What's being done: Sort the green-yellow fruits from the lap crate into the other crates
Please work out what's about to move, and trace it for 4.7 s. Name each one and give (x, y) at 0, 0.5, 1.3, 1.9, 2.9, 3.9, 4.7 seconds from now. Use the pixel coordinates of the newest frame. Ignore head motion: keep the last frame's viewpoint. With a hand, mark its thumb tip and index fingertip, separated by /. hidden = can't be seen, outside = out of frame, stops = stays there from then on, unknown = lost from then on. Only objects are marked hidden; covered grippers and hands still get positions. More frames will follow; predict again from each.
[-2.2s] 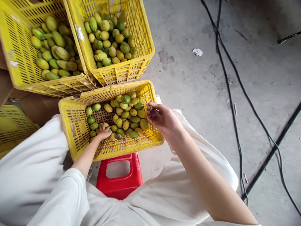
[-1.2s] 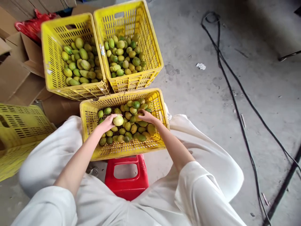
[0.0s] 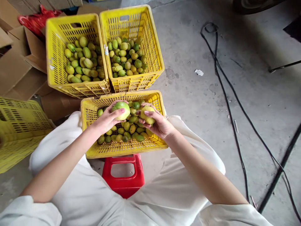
round green lemon: (121, 110) (125, 113) (120, 116) (121, 115) (117, 111) (113, 108) (117, 113)
round yellow lemon: (148, 114) (151, 118) (150, 113) (148, 113) (155, 111) (149, 116) (148, 117)
left hand: (126, 110)/(124, 104) (128, 117)/(128, 104) (122, 109)/(123, 107) (123, 108)/(122, 108) (117, 106)/(118, 105) (118, 100)/(116, 103) (118, 103)/(119, 106)
right hand: (144, 113)/(144, 107) (146, 111)/(143, 107) (151, 104)/(146, 103) (148, 104)/(143, 108) (147, 106)/(151, 105) (138, 117)/(145, 113) (138, 111)/(144, 111)

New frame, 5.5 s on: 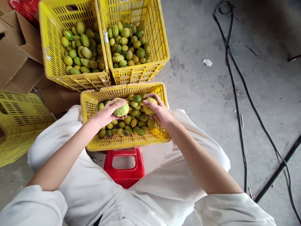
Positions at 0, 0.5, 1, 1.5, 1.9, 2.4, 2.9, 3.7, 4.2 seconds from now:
round green lemon: (121, 108) (118, 103) (121, 99) (118, 105) (117, 97) (112, 94) (117, 99) (113, 98) (112, 99)
round yellow lemon: (150, 106) (151, 102) (145, 103) (146, 105) (147, 102) (148, 97) (151, 100) stops
left hand: (125, 101)/(126, 102) (124, 98)/(122, 98) (121, 97)/(122, 92) (118, 96)/(120, 96) (118, 90)/(118, 93) (108, 87)/(111, 88) (114, 90)/(118, 91) (113, 90)/(113, 92) (113, 88)/(114, 90)
right hand: (142, 101)/(147, 99) (146, 102)/(148, 94) (141, 106)/(143, 94) (137, 106)/(143, 98) (143, 103)/(149, 94) (151, 98)/(151, 89) (148, 99)/(148, 89) (146, 101)/(150, 88) (152, 94)/(152, 91)

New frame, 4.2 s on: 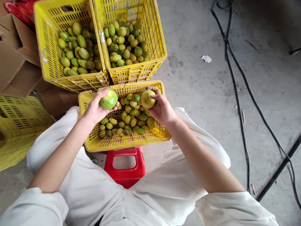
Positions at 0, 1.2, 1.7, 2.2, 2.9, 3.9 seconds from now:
left hand: (109, 88)/(110, 90) (111, 89)/(112, 89) (111, 86)/(113, 91) (110, 88)/(114, 94) (116, 96)/(117, 94) (107, 90)/(109, 91)
right hand: (148, 94)/(149, 90) (144, 99)/(147, 89) (146, 97)/(147, 90) (141, 98)/(145, 94) (142, 100)/(148, 94) (142, 102)/(145, 97)

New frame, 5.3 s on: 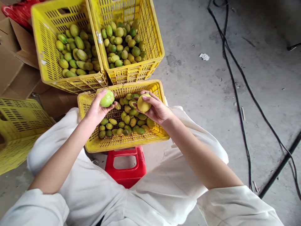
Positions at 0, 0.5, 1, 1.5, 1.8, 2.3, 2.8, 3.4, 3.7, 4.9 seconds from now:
round green lemon: (107, 99) (114, 99) (110, 102) (105, 107) (97, 107) (96, 109) (85, 86) hidden hidden hidden
round yellow lemon: (144, 103) (140, 100) (142, 101) (135, 111) (94, 67) (117, 50) hidden hidden hidden hidden
left hand: (107, 87)/(109, 92) (114, 95)/(114, 92) (112, 96)/(111, 97) (105, 100)/(103, 100) (96, 99)/(94, 100) (96, 101)/(95, 102) (71, 84)/(78, 80) (49, 79)/(66, 76) (48, 77)/(67, 73) (62, 76)/(81, 72)
right hand: (141, 97)/(143, 94) (143, 96)/(138, 93) (144, 94)/(142, 92) (133, 105)/(135, 103) (91, 58)/(94, 59) (132, 46)/(129, 50) (142, 122)/(143, 120) (144, 121)/(153, 113) (139, 116)/(148, 109) (136, 104)/(137, 107)

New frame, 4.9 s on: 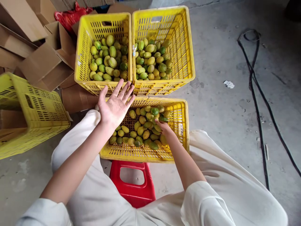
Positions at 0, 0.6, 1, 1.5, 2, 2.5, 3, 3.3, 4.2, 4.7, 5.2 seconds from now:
large pale yellow oval lemon: hidden (150, 108) (145, 114) (144, 115) (148, 118) (151, 114) (150, 117) (149, 118) (147, 109) (148, 104) (148, 108)
small yellow-green lemon: hidden (163, 98) (188, 118) (178, 117) (183, 121) (183, 127) (185, 124) (179, 120) (185, 115) (184, 114) (182, 118)
left hand: (107, 81)/(124, 80) (158, 106)/(155, 101) (151, 99)/(150, 104) (153, 104)/(151, 108) (155, 108)/(153, 109) (152, 104)/(154, 106) (151, 103)/(154, 105) (149, 100)/(155, 105) (145, 95)/(156, 96) (144, 96)/(151, 92) (144, 97)/(151, 97)
right hand: (155, 116)/(154, 119) (169, 99)/(152, 103) (191, 112)/(177, 109) (185, 121)/(182, 107) (185, 112)/(178, 111) (180, 119)/(176, 119) (182, 122)/(176, 114) (187, 109)/(176, 110) (191, 114)/(185, 103) (193, 111)/(186, 103) (192, 108)/(180, 107)

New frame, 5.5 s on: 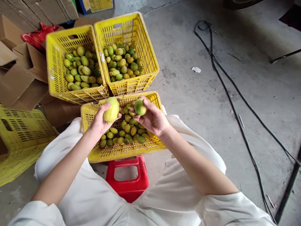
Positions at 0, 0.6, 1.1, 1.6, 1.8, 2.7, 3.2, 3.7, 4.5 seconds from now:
large pale yellow oval lemon: (111, 110) (112, 107) (114, 106) (116, 109) (117, 107) (115, 108) (117, 107) (115, 110) (118, 112)
left hand: (111, 102)/(114, 98) (108, 97)/(114, 99) (107, 101)/(115, 96) (111, 102)/(117, 100) (112, 103)/(117, 99) (115, 104)/(114, 98) (111, 101)/(115, 98) (109, 102)/(116, 97) (117, 105)/(121, 101)
right hand: (141, 100)/(141, 99) (140, 102)/(140, 99) (143, 102)/(140, 98) (140, 103)/(139, 101) (145, 97)/(141, 98) (137, 107)/(134, 100) (141, 100)/(140, 95) (139, 103)/(139, 102) (134, 102)/(136, 105)

